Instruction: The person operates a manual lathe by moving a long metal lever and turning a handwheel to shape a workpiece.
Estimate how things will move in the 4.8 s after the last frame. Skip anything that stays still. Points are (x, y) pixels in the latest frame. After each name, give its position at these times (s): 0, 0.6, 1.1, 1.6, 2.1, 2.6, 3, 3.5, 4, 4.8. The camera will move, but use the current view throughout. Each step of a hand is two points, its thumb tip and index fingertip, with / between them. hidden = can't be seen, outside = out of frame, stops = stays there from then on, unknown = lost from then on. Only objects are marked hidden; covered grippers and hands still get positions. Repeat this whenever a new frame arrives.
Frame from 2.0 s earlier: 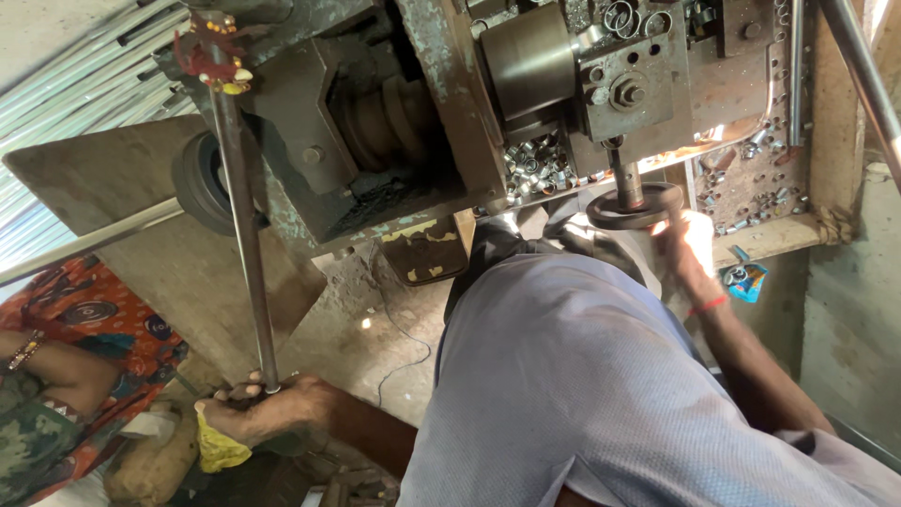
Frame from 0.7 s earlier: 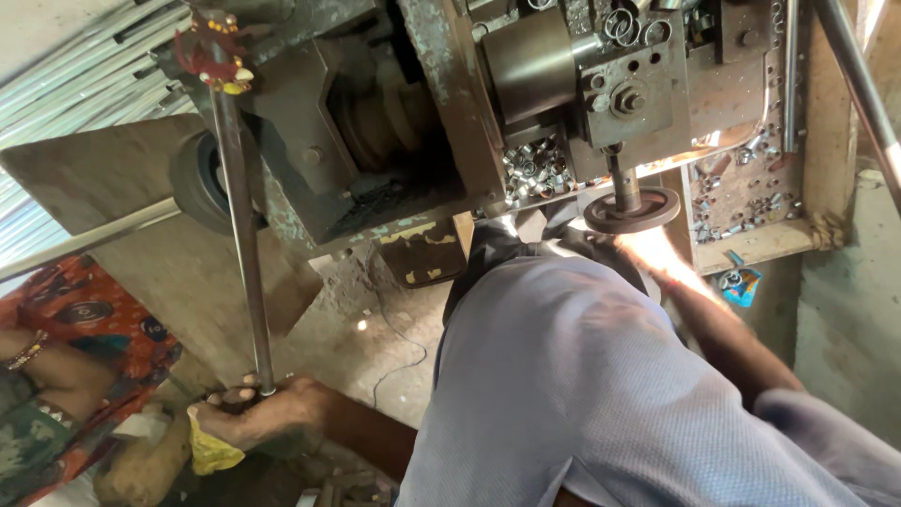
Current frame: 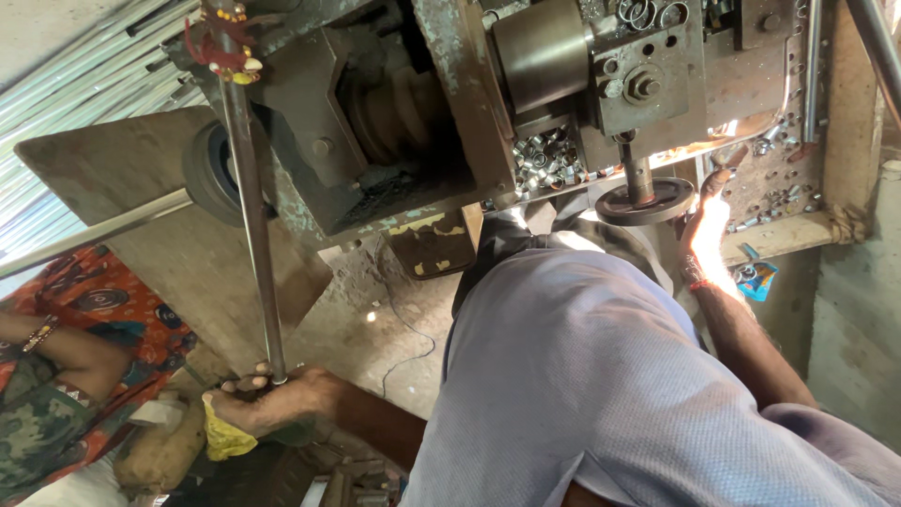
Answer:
left hand: (214, 405)/(222, 381) (209, 398)/(225, 384) (235, 396)/(225, 385) (215, 404)/(225, 381) stops
right hand: (730, 152)/(692, 198) (647, 198)/(639, 195) (627, 197)/(618, 189) (617, 222)/(621, 215) (723, 161)/(681, 208) (642, 195)/(636, 225) (639, 218)/(623, 220) (603, 223)/(596, 216) (621, 210)/(617, 231) (695, 169)/(666, 220)

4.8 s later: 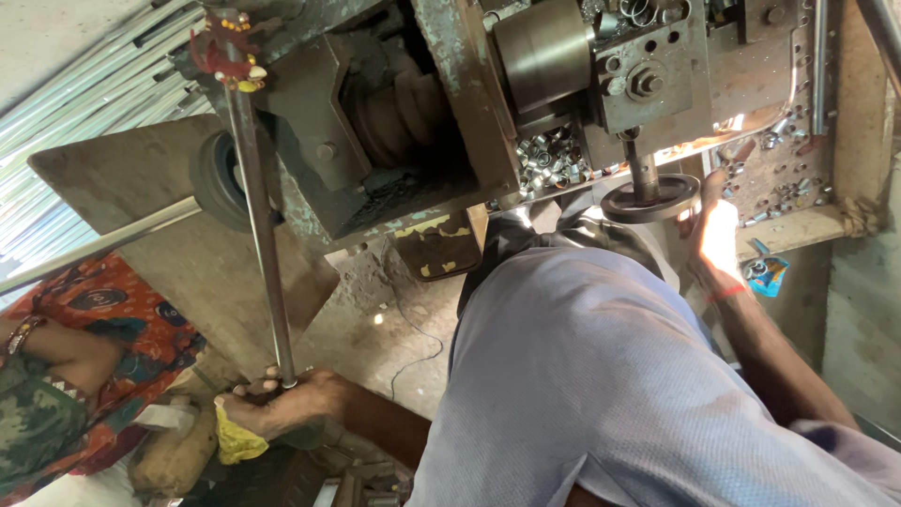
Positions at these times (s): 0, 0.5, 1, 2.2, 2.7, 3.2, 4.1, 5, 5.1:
left hand: (225, 403)/(231, 386) (224, 404)/(230, 390) (219, 406)/(233, 390) (221, 403)/(232, 388) (220, 405)/(237, 392) (218, 404)/(241, 398) (219, 407)/(241, 391) (221, 402)/(240, 390) (231, 404)/(251, 391)
right hand: (701, 165)/(673, 217) (640, 218)/(625, 227) (612, 225)/(605, 224) (712, 161)/(682, 211) (647, 212)/(636, 219) (609, 216)/(607, 210) (723, 149)/(686, 201) (613, 239)/(606, 245) (611, 217)/(609, 216)

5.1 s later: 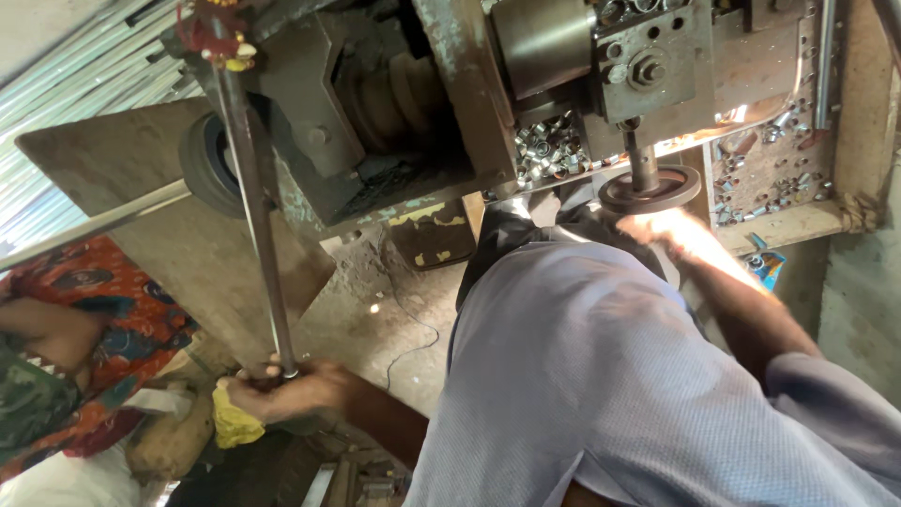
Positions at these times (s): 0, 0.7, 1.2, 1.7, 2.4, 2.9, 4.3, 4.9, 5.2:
left hand: (224, 390)/(245, 377) (212, 389)/(230, 374) (212, 391)/(228, 378) (214, 389)/(229, 370) (275, 367)/(248, 379) (213, 389)/(226, 371) (223, 391)/(237, 371) (219, 393)/(220, 375) (213, 392)/(236, 375)
right hand: (609, 208)/(607, 208) (625, 201)/(624, 204) (733, 145)/(693, 199) (640, 181)/(634, 219) (619, 192)/(611, 172) (645, 185)/(638, 178) (657, 170)/(645, 167) (602, 217)/(592, 210) (634, 194)/(634, 182)

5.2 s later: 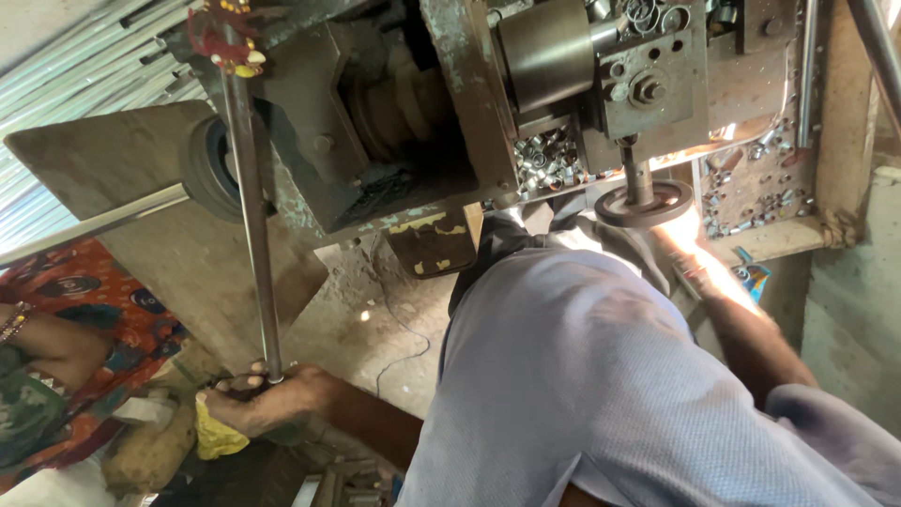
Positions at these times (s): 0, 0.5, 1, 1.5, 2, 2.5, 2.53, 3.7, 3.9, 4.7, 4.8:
right hand: (628, 207)/(628, 195) (721, 163)/(688, 198) (709, 169)/(681, 229) (641, 216)/(626, 220) (602, 224)/(591, 210) (628, 209)/(618, 226) (646, 202)/(627, 223) (652, 190)/(636, 194) (612, 239)/(600, 246) (617, 227)/(615, 219) (625, 213)/(622, 237)

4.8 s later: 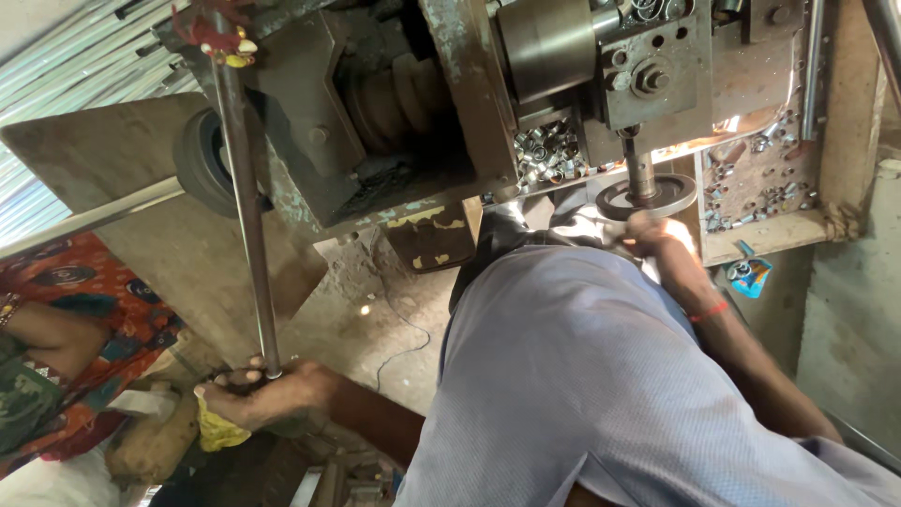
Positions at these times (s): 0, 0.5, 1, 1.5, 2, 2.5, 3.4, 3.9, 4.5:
left hand: (201, 393)/(228, 386) (199, 396)/(228, 384) (206, 398)/(213, 374) (225, 399)/(225, 377) (203, 393)/(221, 380) (206, 396)/(223, 374) (209, 392)/(213, 381) (266, 366)/(231, 391) (205, 397)/(218, 374)
right hand: (626, 206)/(623, 230) (732, 152)/(685, 194) (595, 207)/(603, 205) (598, 201)/(604, 192) (649, 199)/(631, 201) (733, 162)/(683, 201) (641, 181)/(637, 188) (597, 200)/(590, 184) (617, 211)/(617, 216)

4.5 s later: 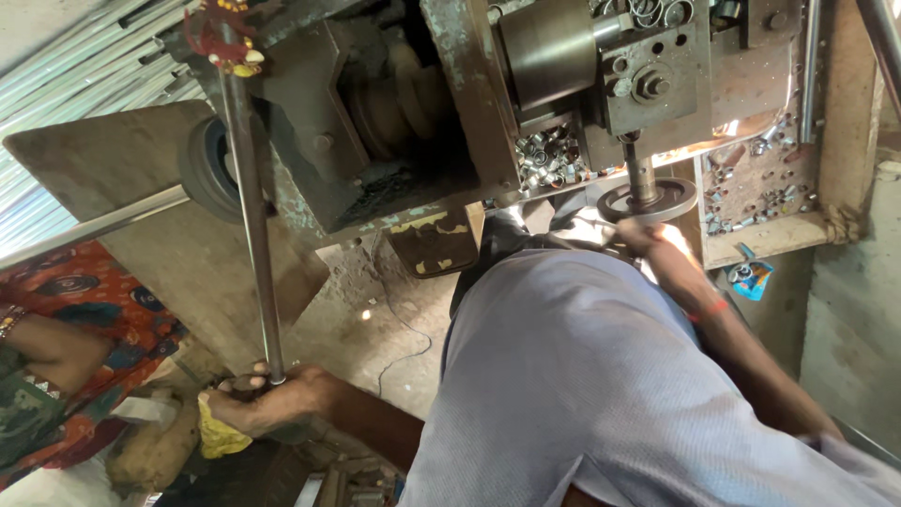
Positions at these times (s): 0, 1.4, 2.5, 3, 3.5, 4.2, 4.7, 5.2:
left hand: (209, 403)/(221, 380) (220, 402)/(222, 381) (211, 404)/(227, 380) (208, 403)/(211, 382) (215, 402)/(213, 378) (246, 371)/(214, 387) (238, 378)/(210, 387) (222, 402)/(214, 375)
right hand: (618, 215)/(618, 220) (614, 235)/(619, 221) (734, 156)/(692, 208) (704, 174)/(675, 217) (638, 227)/(641, 246) (617, 215)/(612, 215) (728, 163)/(683, 199) (715, 163)/(681, 196)

